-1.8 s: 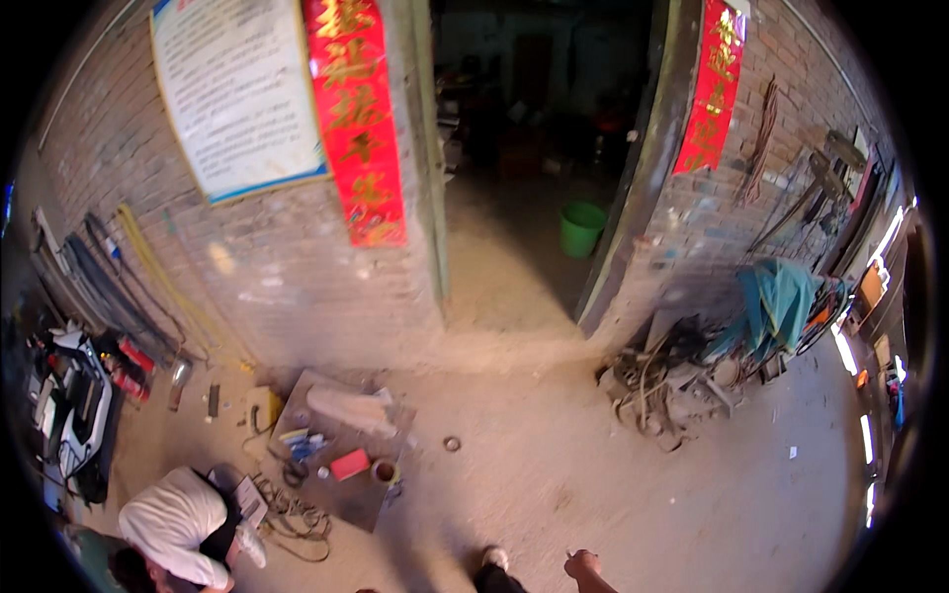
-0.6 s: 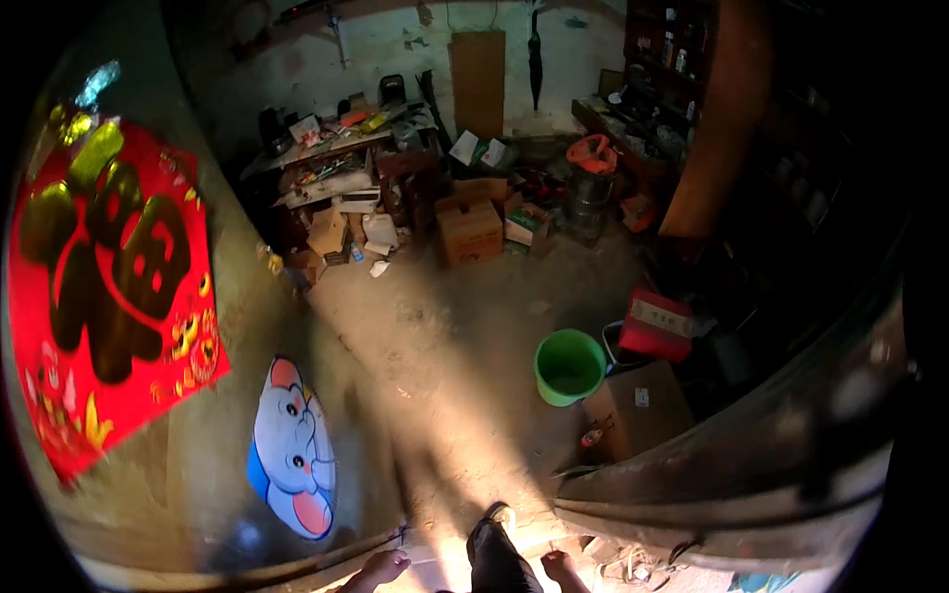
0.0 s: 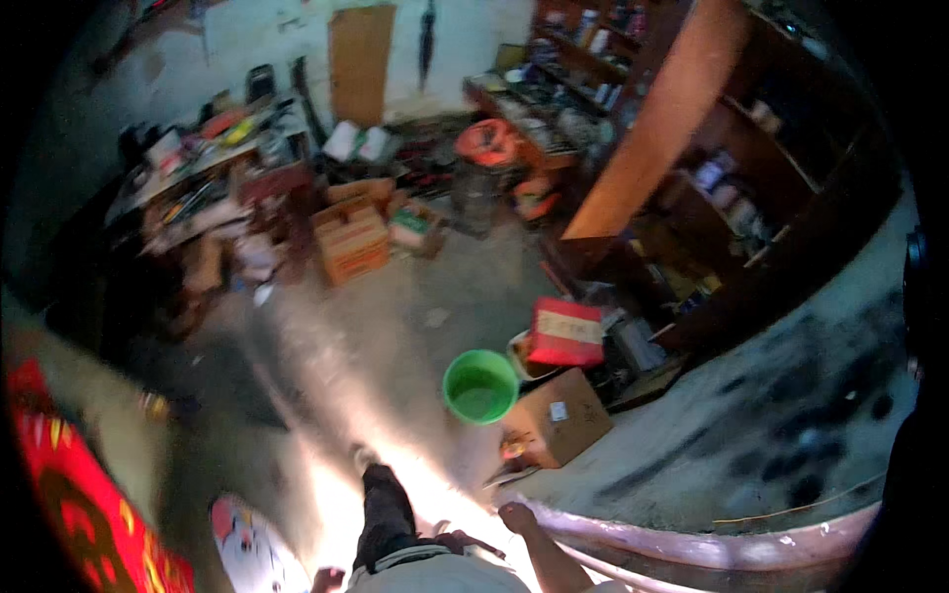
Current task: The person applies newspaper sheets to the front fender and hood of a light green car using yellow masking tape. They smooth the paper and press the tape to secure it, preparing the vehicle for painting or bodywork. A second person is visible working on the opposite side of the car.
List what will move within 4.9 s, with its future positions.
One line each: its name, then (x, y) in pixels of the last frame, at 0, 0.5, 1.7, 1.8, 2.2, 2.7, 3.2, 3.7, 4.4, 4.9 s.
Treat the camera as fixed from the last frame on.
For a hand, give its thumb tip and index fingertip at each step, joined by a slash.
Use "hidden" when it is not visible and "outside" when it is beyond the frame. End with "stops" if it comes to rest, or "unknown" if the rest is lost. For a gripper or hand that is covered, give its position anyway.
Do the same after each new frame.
left hand: (342, 560)/(341, 561) (286, 397)/(283, 390) (285, 282)/(284, 285) (290, 262)/(287, 264) (354, 237)/(355, 239) (308, 272)/(302, 275) (368, 263)/(365, 268) (359, 288)/(353, 291) (369, 291)/(362, 296) (364, 294)/(357, 300)
right hand: (498, 512)/(501, 516) (465, 458)/(465, 463) (462, 334)/(462, 345) (462, 343)/(460, 354) (403, 376)/(400, 378) (427, 397)/(424, 401) (426, 336)/(426, 340) (425, 242)/(424, 239) (416, 242)/(421, 239) (419, 251)/(426, 255)

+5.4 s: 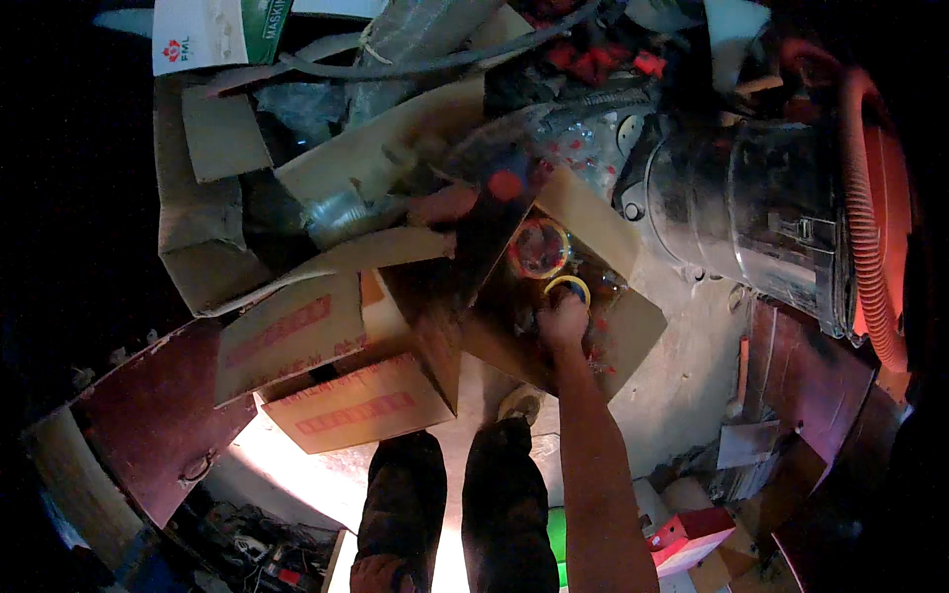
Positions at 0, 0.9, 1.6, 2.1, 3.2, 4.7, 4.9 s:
plastic-wrapped stack of yellow tape rolls: (566, 295) (557, 349) (466, 512) (565, 592) (530, 580) (597, 305) (597, 305)
left hand: (410, 566)/(397, 545) (427, 567)/(415, 542) (440, 544)/(403, 469) outside/(518, 521) outside/(504, 543) (505, 460)/(507, 409) outside
right hand: (538, 298)/(550, 293) (580, 394)/(586, 385) (530, 538)/(531, 520) outside outside/(577, 590) outside outside

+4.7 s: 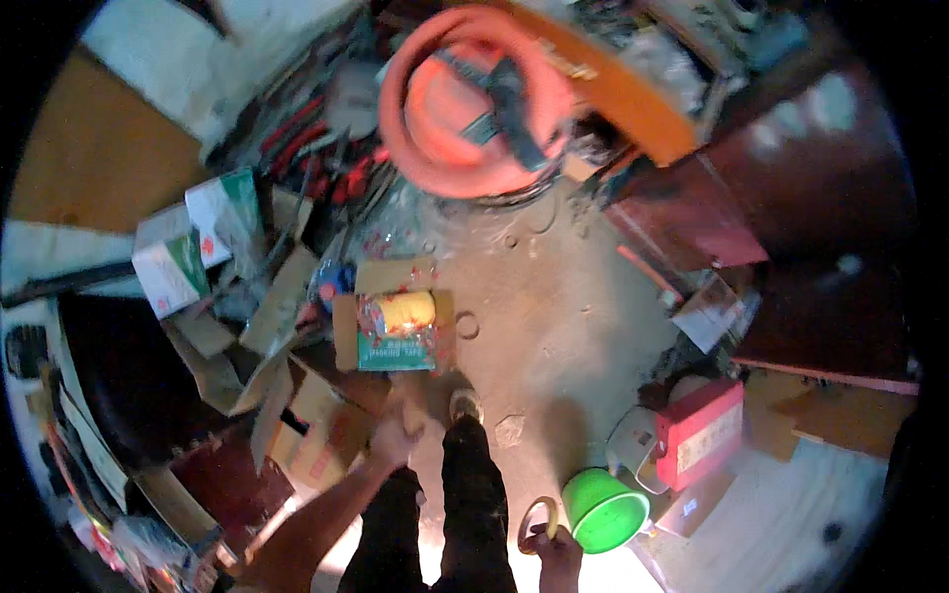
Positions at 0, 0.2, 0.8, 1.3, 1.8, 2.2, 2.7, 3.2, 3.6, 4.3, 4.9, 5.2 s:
yellow masking tape roll: (537, 525) (503, 576) hidden hidden hidden outside outside outside outside outside outside outside
left hand: (423, 432)/(405, 400) (451, 539)/(454, 507) unknown
right hand: (535, 539)/(533, 530) outside/(504, 585) unknown

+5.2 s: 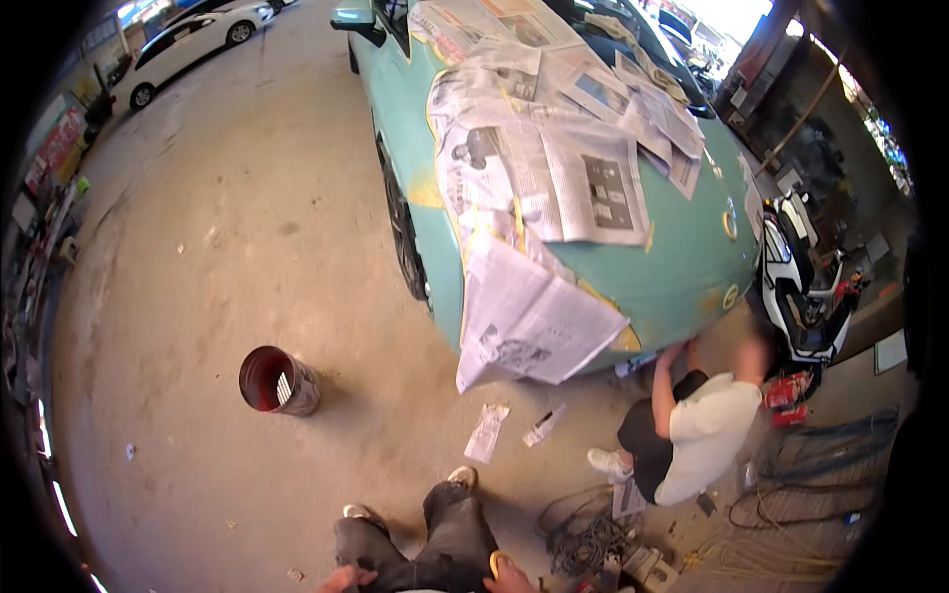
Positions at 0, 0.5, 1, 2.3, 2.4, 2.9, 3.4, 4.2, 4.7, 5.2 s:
yellow masking tape roll: (498, 566) (465, 494) (483, 378) (525, 360) (526, 359) (547, 360) stops
newspaper sheet with large photo: (531, 317) (531, 317) (522, 339) (534, 320) (532, 319) (528, 302) stops
left hand: (365, 567)/(353, 566) (419, 500)/(417, 500) (486, 379)/(494, 362) (468, 344)/(468, 345) (468, 344)/(467, 345) (471, 343)/(468, 348) (475, 342)/(469, 347) (472, 343)/(467, 345) (467, 343)/(462, 346) (456, 340)/(454, 344)
right hand: (478, 584)/(489, 566) (455, 515)/(459, 496) (462, 388)/(474, 367) (497, 354)/(523, 349) (497, 353)/(524, 348) (524, 346)/(557, 352) stops

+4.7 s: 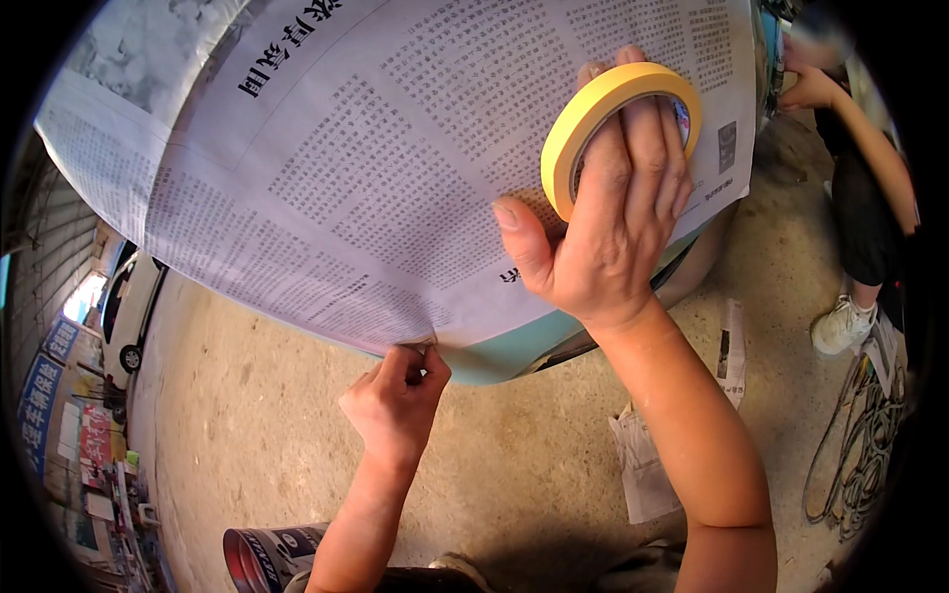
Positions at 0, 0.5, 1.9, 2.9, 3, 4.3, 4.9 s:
yellow masking tape roll: (619, 139) (621, 141) (607, 149) stops
newspaper sheet with large photo: (385, 104) (378, 106) (353, 53) (356, 32) stops
left hand: (424, 353)/(415, 367) (407, 362)/(403, 377) (415, 322)/(405, 331) (405, 307)/(396, 319) (404, 306)/(394, 316) (403, 294)/(402, 325) (407, 304)/(403, 326)

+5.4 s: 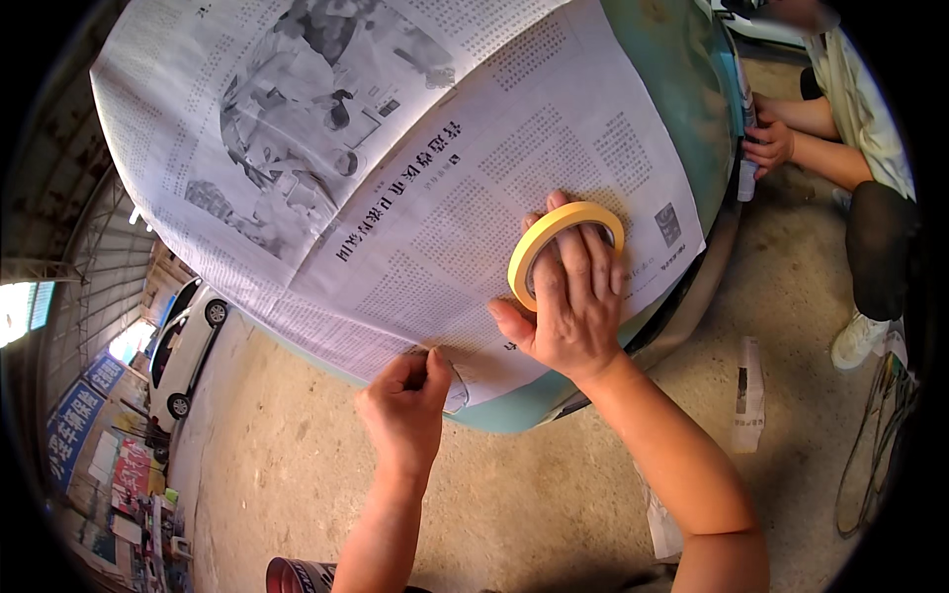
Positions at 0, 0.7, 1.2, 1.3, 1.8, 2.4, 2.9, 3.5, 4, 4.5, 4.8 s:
yellow masking tape roll: (565, 255) (565, 255) (564, 255) (565, 255) (564, 255) (564, 256) (565, 257) (600, 249) (614, 259) (620, 250) (634, 247)
newspaper sheet with large photo: (393, 178) (392, 180) (391, 178) (392, 178) (392, 179) (393, 176) (394, 178) (383, 165) (388, 157) (411, 144) (430, 132)
left hand: (433, 351)/(435, 370) (431, 346)/(425, 362) (419, 325)/(416, 343) (424, 331)/(422, 350) (449, 371)/(445, 383) (423, 331)/(417, 347) (416, 322)/(411, 343) (434, 335)/(428, 349) (430, 327)/(418, 340) (445, 311)/(437, 335) (454, 311)/(442, 342)
right hand: (499, 295)/(531, 222) (499, 297)/(531, 226) (497, 296)/(530, 230) (498, 296)/(531, 231) (497, 297)/(530, 225) (498, 298)/(526, 225) (498, 297)/(527, 227) (500, 304)/(560, 243) (518, 321)/(580, 259) (528, 309)/(596, 251) (548, 309)/(613, 241)

